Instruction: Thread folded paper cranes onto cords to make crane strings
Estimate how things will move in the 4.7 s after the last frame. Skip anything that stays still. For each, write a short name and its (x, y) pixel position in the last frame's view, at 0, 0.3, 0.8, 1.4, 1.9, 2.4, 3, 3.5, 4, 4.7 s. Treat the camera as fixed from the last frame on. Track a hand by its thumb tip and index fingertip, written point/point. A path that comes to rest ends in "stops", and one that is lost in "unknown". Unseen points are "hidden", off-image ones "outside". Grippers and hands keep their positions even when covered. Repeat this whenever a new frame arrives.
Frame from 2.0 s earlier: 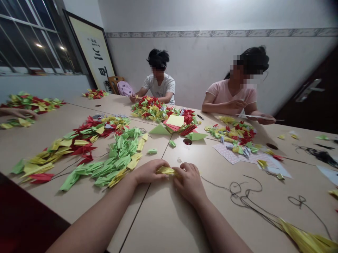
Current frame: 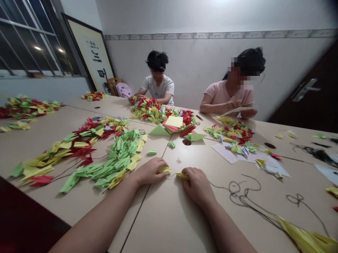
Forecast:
string of yellow paper cranes on a dark cord: (172, 173) (171, 172) (169, 172) (169, 171) (168, 173) (167, 174) (166, 173) (167, 172) (167, 174) (179, 178)
left hand: (168, 174)/(169, 170) (166, 174)/(168, 168) (165, 175)/(166, 169) (164, 176)/(165, 169) (165, 180)/(164, 172) (166, 181)/(165, 173) (168, 182)/(169, 172) (166, 179)/(165, 173) (171, 180)/(171, 174) (176, 184)/(177, 168)
right hand: (188, 180)/(183, 176) (186, 177)/(179, 174) (183, 176)/(177, 174) (184, 175)/(182, 178) (180, 175)/(177, 179) (178, 177)/(172, 178) (178, 176)/(172, 175) (179, 176)/(176, 177) (180, 177)/(175, 179) (201, 184)/(200, 174)

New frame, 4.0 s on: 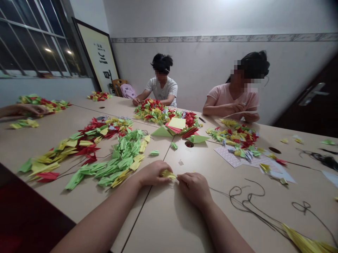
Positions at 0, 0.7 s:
string of yellow paper cranes on a dark cord: (170, 175) (181, 179)
left hand: (173, 182)/(173, 175) (178, 186)/(179, 169)
right hand: (182, 179)/(177, 181) (204, 187)/(202, 177)

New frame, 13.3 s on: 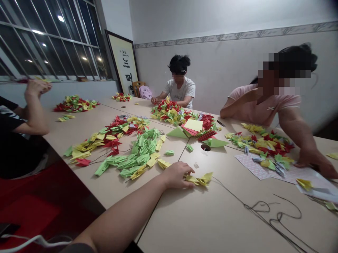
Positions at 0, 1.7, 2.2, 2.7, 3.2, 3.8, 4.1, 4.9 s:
string of yellow paper cranes on a dark cord: (194, 180) (193, 180) (186, 177) stops
left hand: (195, 189)/(195, 175) (195, 190)/(197, 172) (185, 178)/(187, 169) (181, 174)/(184, 170) (182, 176)/(184, 171) (186, 181)/(186, 172) (187, 181)/(189, 173) (189, 183)/(192, 174)

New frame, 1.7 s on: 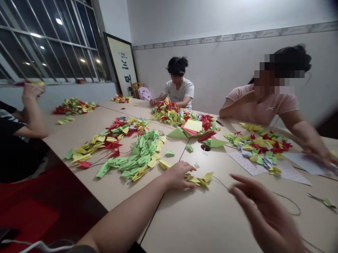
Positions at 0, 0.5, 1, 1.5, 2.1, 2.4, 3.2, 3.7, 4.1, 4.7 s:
string of yellow paper cranes on a dark cord: (194, 180) (187, 177) (187, 176) (188, 174) (187, 174) (187, 174) (188, 176) (185, 175) stops
left hand: (196, 190)/(197, 172) (186, 179)/(188, 169) (182, 175)/(185, 170) (183, 177)/(185, 172) (187, 181)/(187, 172) (188, 181)/(190, 174) (190, 183)/(192, 175) (186, 182)/(186, 175) (187, 182)/(188, 176) (179, 181)/(185, 172)
right hand: (223, 187)/(221, 174) (196, 187)/(193, 176) (197, 182)/(196, 183) (199, 180)/(195, 180) (198, 179)/(193, 179) (197, 180)/(193, 176) (198, 182)/(195, 182) (202, 182)/(198, 183) (194, 182)/(190, 171) (195, 182)/(190, 180)

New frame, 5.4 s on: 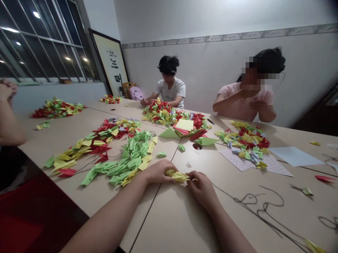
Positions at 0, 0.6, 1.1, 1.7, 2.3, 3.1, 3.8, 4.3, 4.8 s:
left hand: (176, 183)/(179, 173) (176, 181)/(179, 173) (176, 181)/(178, 172) (180, 182)/(181, 174) (179, 179)/(180, 167) (209, 191)/(206, 183) (204, 187)/(202, 180) (206, 198)/(204, 182) (182, 181)/(183, 174)
right hand: (190, 180)/(186, 178) (190, 177)/(187, 176) (190, 177)/(187, 177) (193, 183)/(190, 171) (195, 184)/(191, 175) (215, 186)/(213, 188) (221, 184)/(222, 190) (220, 188)/(219, 178) (191, 187)/(186, 176)

